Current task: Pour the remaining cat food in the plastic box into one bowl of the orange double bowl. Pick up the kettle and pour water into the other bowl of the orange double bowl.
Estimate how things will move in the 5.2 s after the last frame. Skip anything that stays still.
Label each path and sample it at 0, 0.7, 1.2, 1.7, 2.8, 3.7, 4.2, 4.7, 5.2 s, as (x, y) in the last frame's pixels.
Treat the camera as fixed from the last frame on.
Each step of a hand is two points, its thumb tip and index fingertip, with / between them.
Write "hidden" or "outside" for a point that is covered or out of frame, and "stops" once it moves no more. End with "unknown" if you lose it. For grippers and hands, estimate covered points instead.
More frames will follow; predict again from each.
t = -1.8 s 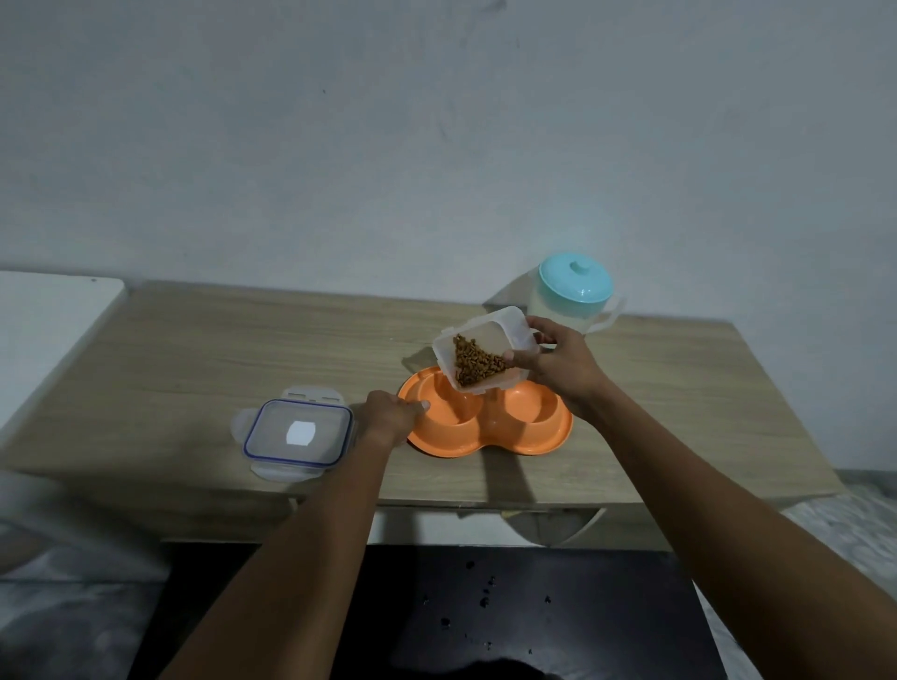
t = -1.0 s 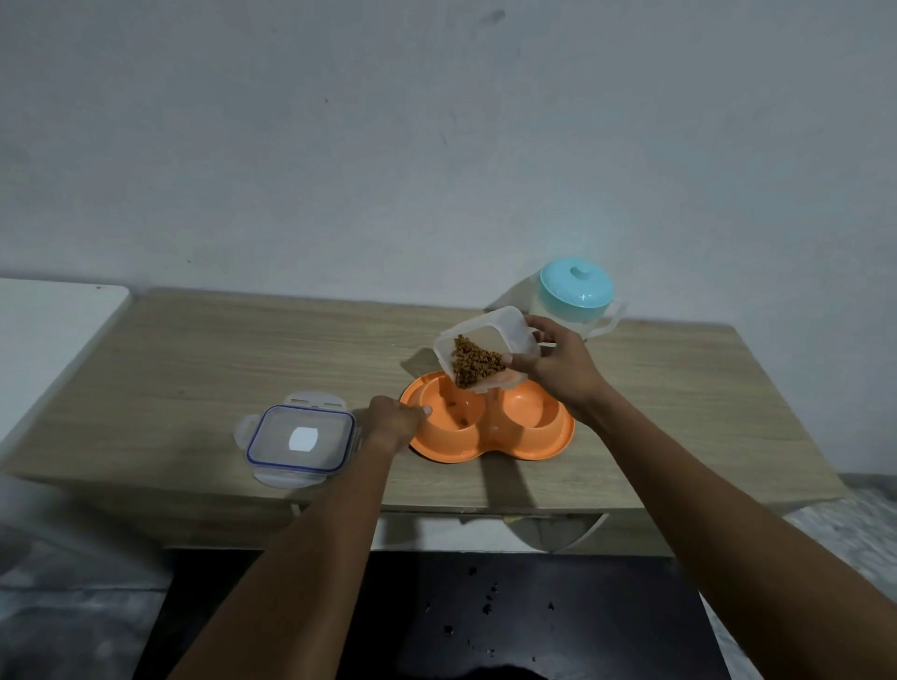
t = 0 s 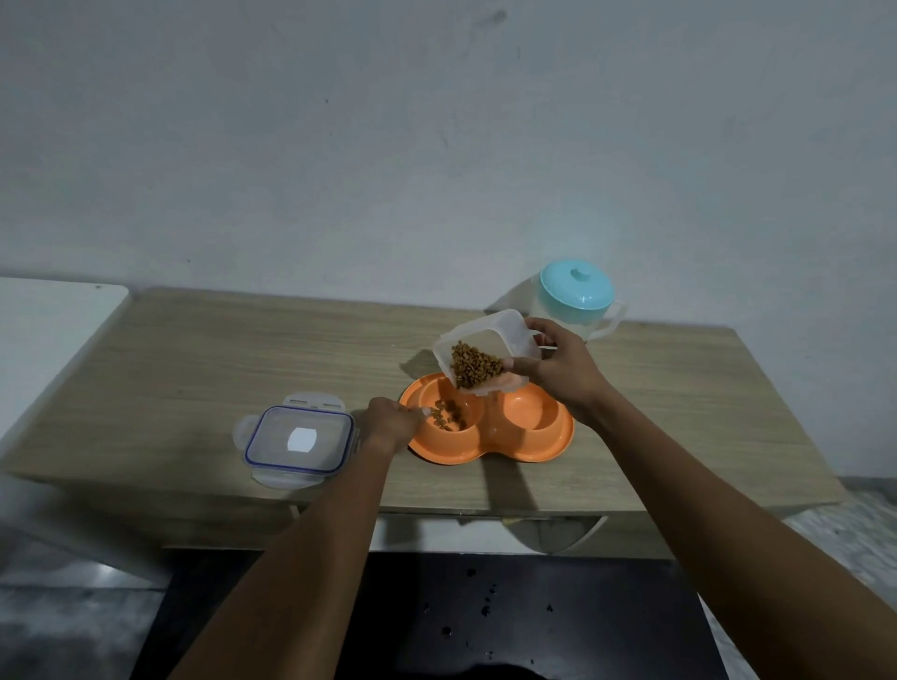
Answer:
clear plastic food box: (486, 352) (487, 354) (490, 353) (490, 356) (455, 337) stops
clear kettle with blue lid: (573, 300) (573, 300) (573, 300) (573, 300) (573, 300) (573, 300) (573, 300) (574, 309) (603, 321)
orange double pet bowl: (488, 422) (488, 422) (487, 422) (486, 422) (486, 417) (515, 418) (523, 417) stops
left hand: (432, 410)/(419, 422) (432, 409)/(420, 423) (431, 411)/(419, 425) (433, 411)/(419, 424) (430, 405)/(409, 392) (484, 405)/(455, 393) (527, 430)/(458, 372) stops
right hand: (503, 363)/(514, 324) (503, 365)/(515, 326) (505, 368)/(517, 327) (506, 367)/(520, 330) (484, 338)/(488, 344) (585, 412)/(583, 397) (628, 312)/(633, 308) (605, 286)/(597, 317) (634, 302)/(629, 324)

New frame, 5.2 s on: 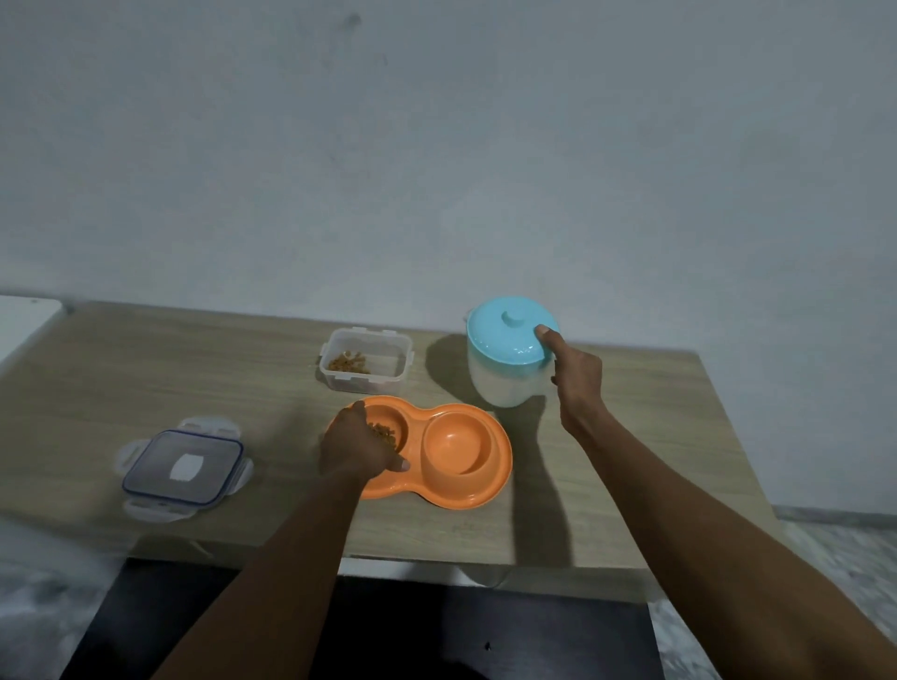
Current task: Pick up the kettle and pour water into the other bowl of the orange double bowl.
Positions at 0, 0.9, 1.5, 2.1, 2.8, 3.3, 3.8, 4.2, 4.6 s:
clear kettle with blue lid: (510, 351) (539, 453) (545, 457) (548, 460) (550, 463) (551, 462) (540, 404) (497, 349) (477, 338)
right hand: (538, 331)/(536, 355) (555, 418)/(583, 464) (556, 425)/(591, 464) (561, 429)/(590, 459) (564, 431)/(592, 465) (568, 428)/(596, 463) (574, 378)/(588, 404) (522, 324)/(536, 351) (503, 312)/(506, 339)

